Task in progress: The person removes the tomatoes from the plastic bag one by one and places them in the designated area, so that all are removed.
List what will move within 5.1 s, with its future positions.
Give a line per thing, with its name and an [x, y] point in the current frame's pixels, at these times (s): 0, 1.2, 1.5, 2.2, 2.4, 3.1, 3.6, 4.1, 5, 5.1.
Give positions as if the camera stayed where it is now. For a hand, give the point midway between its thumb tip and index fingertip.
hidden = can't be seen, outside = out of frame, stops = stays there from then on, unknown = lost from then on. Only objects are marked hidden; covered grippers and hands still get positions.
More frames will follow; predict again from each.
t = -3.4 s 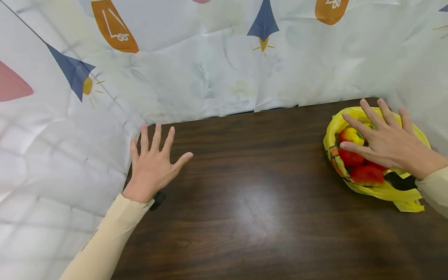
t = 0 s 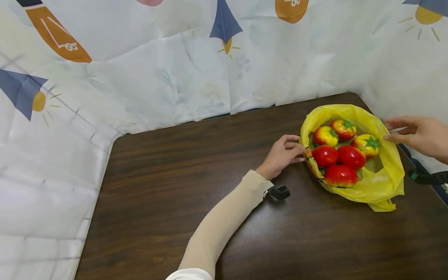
yellow plastic bag: [353, 156] [345, 158] [339, 159] [319, 163] [314, 163] [296, 167] [281, 170] [271, 171] [254, 174] [251, 175]
red tomato: [324, 156] [316, 159] [310, 160] [292, 164] [287, 165] [270, 168] [256, 171] [246, 172] [230, 175] [227, 175]
large red tomato: [341, 177] [332, 179] [325, 180] [305, 184] [300, 185] [282, 188] [268, 191] [258, 192] [240, 196] [237, 196]
red tomato with yellow end: [351, 157] [343, 162] [337, 162] [318, 167] [314, 168] [296, 171] [282, 174] [272, 174] [256, 179] [253, 179]
left hand: [298, 143] [296, 147] [289, 148] [271, 151] [266, 152] [247, 155] [232, 157] [222, 159] [205, 162] [202, 163]
right hand: [385, 123] [372, 132] [366, 134] [343, 139] [339, 140] [323, 144] [307, 148] [296, 149] [276, 152] [275, 152]

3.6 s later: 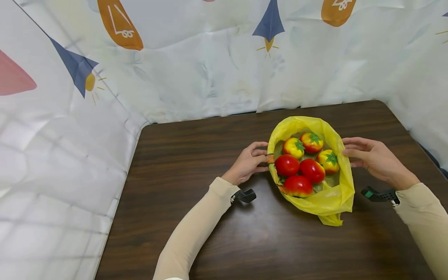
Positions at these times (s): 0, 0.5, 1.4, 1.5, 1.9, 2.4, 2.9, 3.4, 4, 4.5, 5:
yellow plastic bag: [311, 167] [301, 167] [284, 170] [281, 170] [277, 170] stops
red tomato: [287, 166] [277, 166] [262, 168] [259, 168] [255, 168] [257, 167] [257, 167] [257, 167] [258, 167] [258, 165] [258, 162]
large red tomato: [298, 186] [289, 186] [271, 189] [268, 188] stops
red tomato with yellow end: [312, 171] [302, 170] [286, 174] [283, 173] stops
left hand: [264, 151] [254, 152] [236, 154] [234, 154] [225, 151] [235, 149] [246, 159] [250, 164] [251, 166] [251, 163] [249, 159]
right hand: [338, 147] [328, 148] [308, 149] [306, 149] [302, 147] stops

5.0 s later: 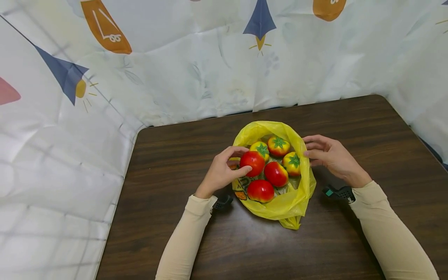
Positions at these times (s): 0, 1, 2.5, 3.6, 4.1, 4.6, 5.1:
red tomato: [252, 163] [230, 157] [216, 160] [221, 158] stops
left hand: [243, 161] [220, 153] [207, 156] [209, 155] [214, 155] [225, 162] [241, 175]

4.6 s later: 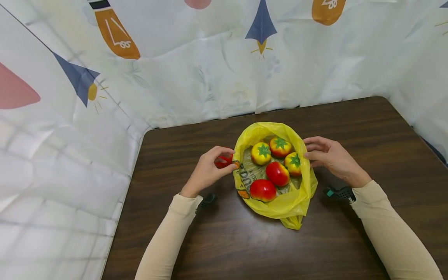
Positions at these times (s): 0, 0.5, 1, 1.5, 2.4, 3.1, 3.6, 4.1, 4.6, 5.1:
large red tomato: [262, 191] [262, 191] [262, 191] [264, 190] [263, 190] [262, 188] [261, 185] [259, 179] [251, 171] [238, 161]
left hand: [228, 161] [243, 174] [252, 181] [258, 187] [258, 188] [257, 188] [255, 186] [252, 180] [245, 172] [229, 162]

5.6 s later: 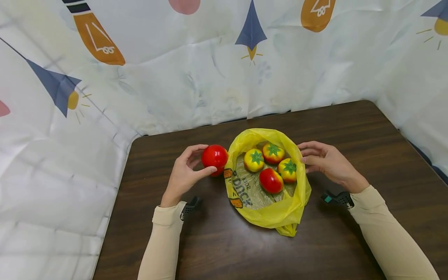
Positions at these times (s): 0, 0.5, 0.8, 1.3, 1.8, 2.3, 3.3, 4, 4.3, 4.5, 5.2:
large red tomato: [215, 157] [206, 152] [201, 152] [195, 154] [194, 157] [195, 160] [196, 161] stops
left hand: [204, 158] [195, 154] [190, 153] [186, 154] [187, 158] [188, 160] [185, 160] [185, 156] [193, 156] [199, 156] [217, 159]

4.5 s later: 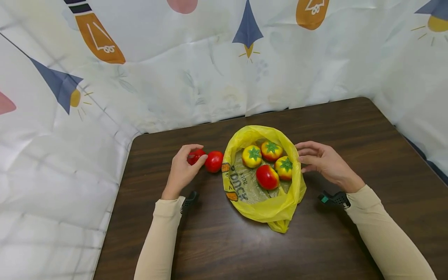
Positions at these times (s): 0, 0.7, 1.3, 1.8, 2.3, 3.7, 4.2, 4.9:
red tomato with yellow end: [267, 177] [267, 177] [267, 177] [267, 177] [267, 177] [267, 178] [263, 175] [255, 168]
left hand: [197, 152] [215, 155] [236, 161] [249, 168] [256, 175] [260, 178] [256, 175] [248, 169]

